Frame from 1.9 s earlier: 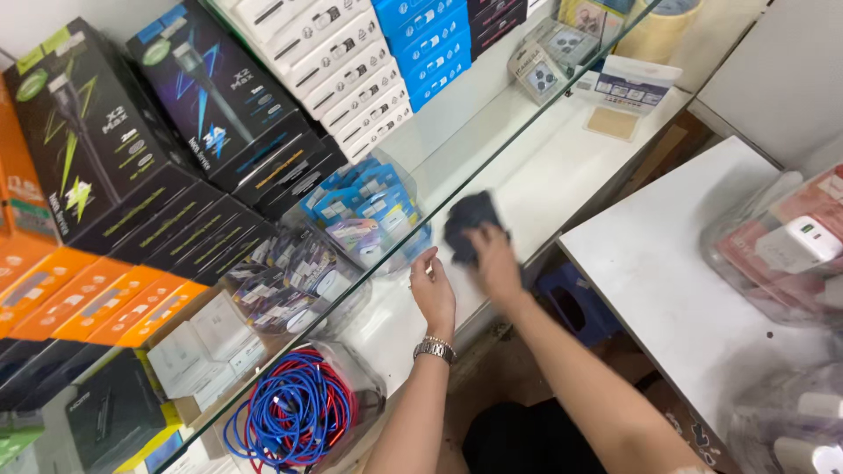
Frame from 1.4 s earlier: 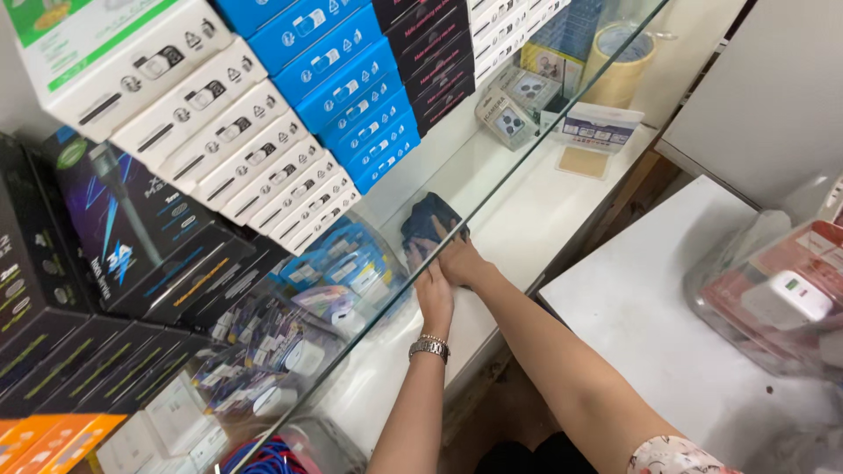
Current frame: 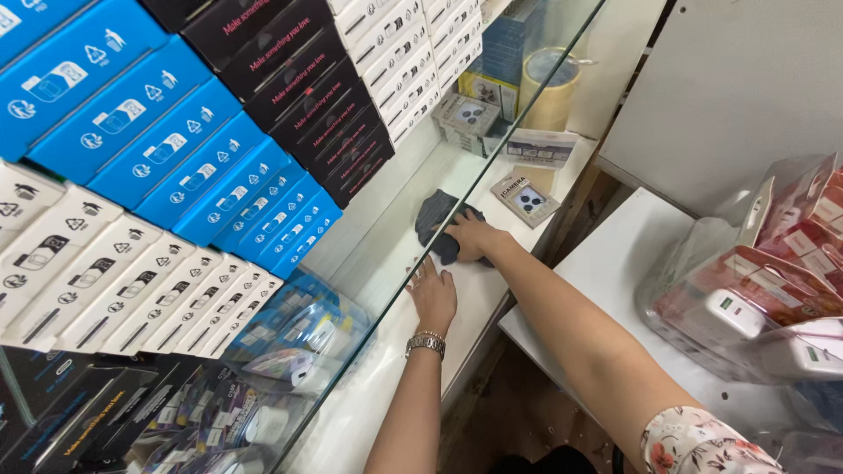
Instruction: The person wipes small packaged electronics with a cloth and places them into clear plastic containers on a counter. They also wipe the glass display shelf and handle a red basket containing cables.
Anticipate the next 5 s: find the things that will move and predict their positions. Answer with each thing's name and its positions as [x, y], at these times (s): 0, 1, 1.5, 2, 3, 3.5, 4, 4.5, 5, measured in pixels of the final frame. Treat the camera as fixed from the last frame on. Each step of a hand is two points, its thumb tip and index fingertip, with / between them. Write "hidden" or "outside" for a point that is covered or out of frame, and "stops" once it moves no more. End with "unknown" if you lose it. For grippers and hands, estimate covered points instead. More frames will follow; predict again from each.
dark grey cloth: [444, 221] [437, 287] [436, 283] [359, 397] outside hidden outside outside outside
left hand: [447, 273]/[428, 256] [410, 305]/[400, 294] [381, 346]/[387, 335] [330, 418]/[328, 401] outside outside outside outside outside
right hand: [464, 260]/[438, 226] [433, 322]/[426, 282] [414, 331]/[425, 290] [373, 451]/[360, 409] outside unknown

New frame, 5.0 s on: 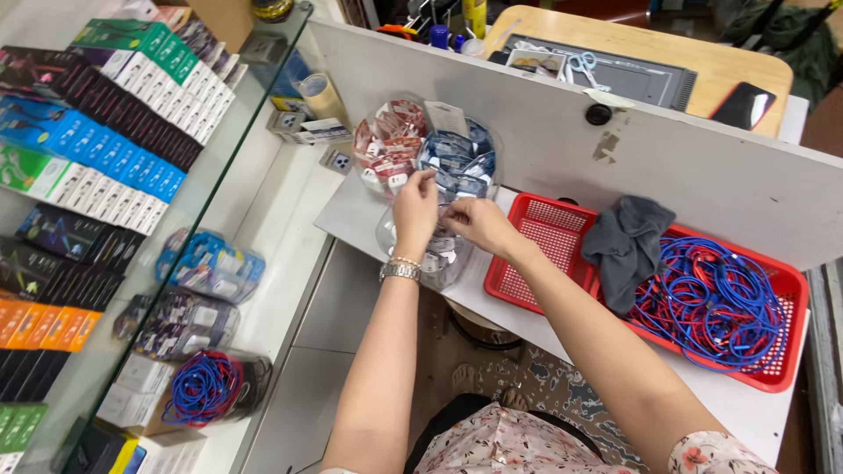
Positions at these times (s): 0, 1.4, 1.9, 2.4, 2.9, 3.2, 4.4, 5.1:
purple charger package: hidden [542, 216] [524, 270] [518, 264] stops
bunch of purple charger packages: hidden hidden hidden hidden [436, 206] [509, 186] [524, 254] [524, 254]
purple charger package: hidden hidden hidden hidden hidden hidden [407, 230] [430, 200]
left hand: [431, 178]/[432, 174] [514, 218]/[510, 195] [388, 205]/[387, 195] [404, 216]/[397, 207] [431, 201]/[419, 169] [500, 185]/[492, 163] [396, 203]/[393, 192] [413, 175]/[408, 169]
right hand: [446, 224]/[446, 218] [557, 214]/[554, 212] [514, 222]/[528, 205] [436, 219]/[439, 214] [447, 173]/[453, 164] [526, 139]/[536, 133] [419, 246]/[416, 221] [455, 178]/[451, 160]

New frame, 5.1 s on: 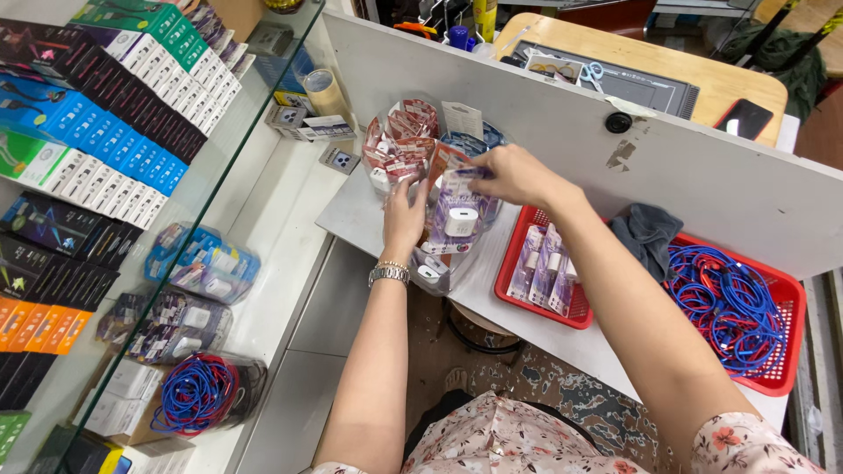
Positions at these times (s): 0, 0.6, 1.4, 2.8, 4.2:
purple charger package: [456, 211] [566, 259] [550, 255] [538, 261] hidden
orange charger package: [441, 169] [441, 169] [441, 169] [436, 195] [568, 269]
purple charger package: hidden [428, 245] [428, 245] hidden [549, 270]
left hand: [426, 184]/[419, 178] [555, 252]/[541, 245] [542, 256]/[528, 225] [420, 194]/[412, 196] [571, 216]/[558, 210]
right hand: [474, 188]/[468, 169] [575, 230]/[572, 224] [553, 236]/[561, 212] [433, 185]/[425, 151] [581, 231]/[585, 221]

